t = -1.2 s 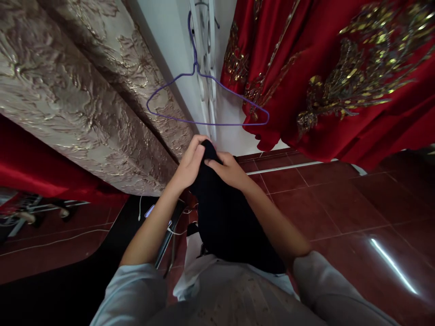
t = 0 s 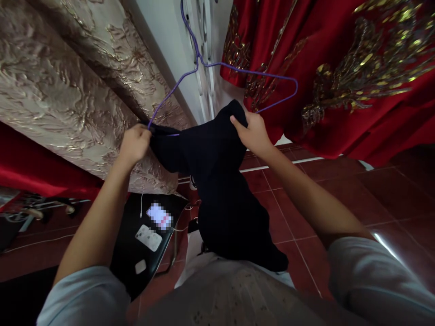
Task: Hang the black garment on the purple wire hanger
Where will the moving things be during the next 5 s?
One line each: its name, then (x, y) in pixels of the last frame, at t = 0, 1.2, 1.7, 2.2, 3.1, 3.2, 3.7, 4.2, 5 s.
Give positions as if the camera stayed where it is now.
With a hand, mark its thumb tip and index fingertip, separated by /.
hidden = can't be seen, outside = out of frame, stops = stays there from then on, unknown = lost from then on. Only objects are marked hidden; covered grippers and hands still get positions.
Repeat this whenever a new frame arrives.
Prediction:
black garment: (223, 186) (225, 159) (223, 155) (225, 163) (220, 209) (221, 198) (216, 168) (216, 166) (223, 165)
purple wire hanger: (202, 67) (194, 64) (197, 64) (167, 89) (185, 155) (195, 127) (214, 45) (214, 68) (214, 68)
left hand: (149, 134)/(151, 141) (161, 89)/(159, 92) (164, 101)/(161, 104) (159, 112)/(159, 109) (220, 143)/(221, 136) (201, 139)/(204, 129) (175, 146)/(173, 142) (188, 174)/(190, 169) (221, 180)/(224, 178)

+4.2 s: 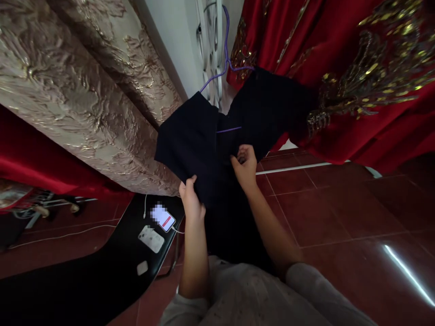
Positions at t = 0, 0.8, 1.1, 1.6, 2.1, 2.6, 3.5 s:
black garment: (221, 168) (228, 167) (227, 168) (227, 172) (224, 164) (220, 172) (227, 209)
left hand: (194, 175)/(196, 170) (227, 181)/(229, 180) (228, 181)/(233, 181) (220, 172)/(210, 165) (214, 130)/(213, 114) (156, 100)/(160, 104) (216, 151)/(225, 156)
right hand: (231, 156)/(237, 151) (229, 174)/(231, 183) (233, 172)/(234, 183) (218, 139)/(219, 151) (224, 109)/(226, 124) (216, 147)/(221, 153) (212, 173)/(212, 164)

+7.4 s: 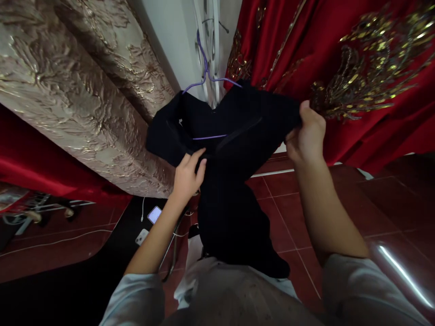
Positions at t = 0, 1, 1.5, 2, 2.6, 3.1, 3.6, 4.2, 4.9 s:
black garment: (226, 177) (220, 168) (226, 171) (218, 176) (229, 201) (229, 201) (228, 200) (232, 202) (227, 190)
purple wire hanger: (207, 78) (206, 84) (206, 84) (206, 84) (206, 84) (206, 84) (206, 84) (206, 84) (217, 81)
left hand: (205, 161)/(207, 150) (218, 182)/(220, 187) (221, 153)/(221, 145) (144, 110)/(145, 112) (211, 158)/(211, 157) (205, 180)/(206, 176) (183, 175)/(192, 170) (196, 196)/(201, 183) (163, 163)/(157, 162)
right hand: (302, 99)/(295, 110) (217, 175)/(217, 185) (224, 113)/(223, 132) (212, 152)/(214, 161) (224, 174)/(231, 158) (217, 135)/(211, 128) (235, 125)/(239, 133) (237, 128)/(242, 133) (243, 123)/(252, 129)

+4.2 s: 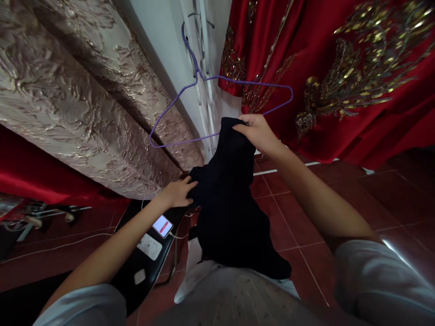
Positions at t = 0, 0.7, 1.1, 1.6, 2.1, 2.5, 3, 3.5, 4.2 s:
black garment: (230, 204) (223, 192) (218, 194) (224, 169) (222, 169) (222, 169) (224, 170) (224, 202) (218, 181)
purple wire hanger: (201, 81) (204, 81) (198, 83) (196, 80) (198, 80) (179, 77) (180, 80) (153, 110) (231, 74)
left hand: (193, 198)/(198, 184) (156, 166)/(151, 166) (160, 122)/(158, 110) (163, 112)/(156, 102) (165, 109)/(165, 110) (171, 99)/(166, 103) (170, 107)/(166, 94) (166, 115)/(165, 118) unknown
right hand: (232, 128)/(237, 133) (238, 123)/(247, 129) (226, 134)/(229, 140) (292, 81)/(278, 99) (284, 97)/(260, 113) (285, 82)/(250, 102) (280, 83)/(242, 109) (275, 160)/(231, 157) (253, 127)/(268, 94)

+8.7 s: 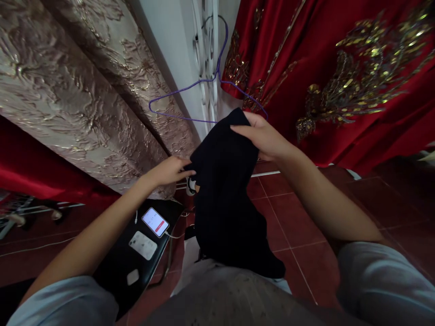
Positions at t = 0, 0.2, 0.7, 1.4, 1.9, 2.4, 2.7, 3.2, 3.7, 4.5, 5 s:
black garment: (226, 195) (220, 193) (220, 193) (222, 193) (230, 173) (226, 168) (234, 162) (221, 205) (217, 182) (223, 161) (222, 166)
purple wire hanger: (217, 81) (217, 81) (228, 78) (222, 80) (217, 76) (216, 78) (228, 54) (177, 151) (170, 80) (206, 79) (206, 79)
left hand: (187, 148)/(189, 146) (167, 145)/(170, 147) (159, 122)/(163, 128) (183, 111)/(185, 102) (183, 95)/(183, 95) (183, 99)/(182, 102) (213, 86)/(214, 62) (183, 156)/(188, 158) (144, 116)/(139, 96) (218, 169)/(223, 165) (214, 177)/(218, 176)
right hand: (227, 128)/(227, 126) (223, 117)/(221, 120) (237, 127)/(245, 137) (236, 135)/(236, 142) unknown

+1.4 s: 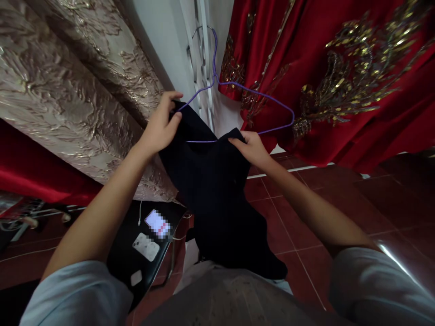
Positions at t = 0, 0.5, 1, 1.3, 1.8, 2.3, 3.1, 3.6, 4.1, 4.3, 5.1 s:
black garment: (219, 195) (226, 175) (223, 171) (227, 165) (215, 207) (212, 185) (218, 163) (218, 168) (219, 167) (219, 168) (217, 170)
purple wire hanger: (216, 85) (210, 82) (210, 84) (217, 62) (171, 156) (164, 90) (198, 87) stops
left hand: (180, 116)/(181, 108) (178, 102)/(179, 102) (178, 106)/(178, 108) (202, 94)/(203, 71) (178, 160)/(183, 162) (140, 124)/(135, 106) (213, 172)/(217, 168) (210, 180)/(214, 178) (214, 166)/(210, 157) (213, 175)/(218, 169) (216, 186)/(208, 179)

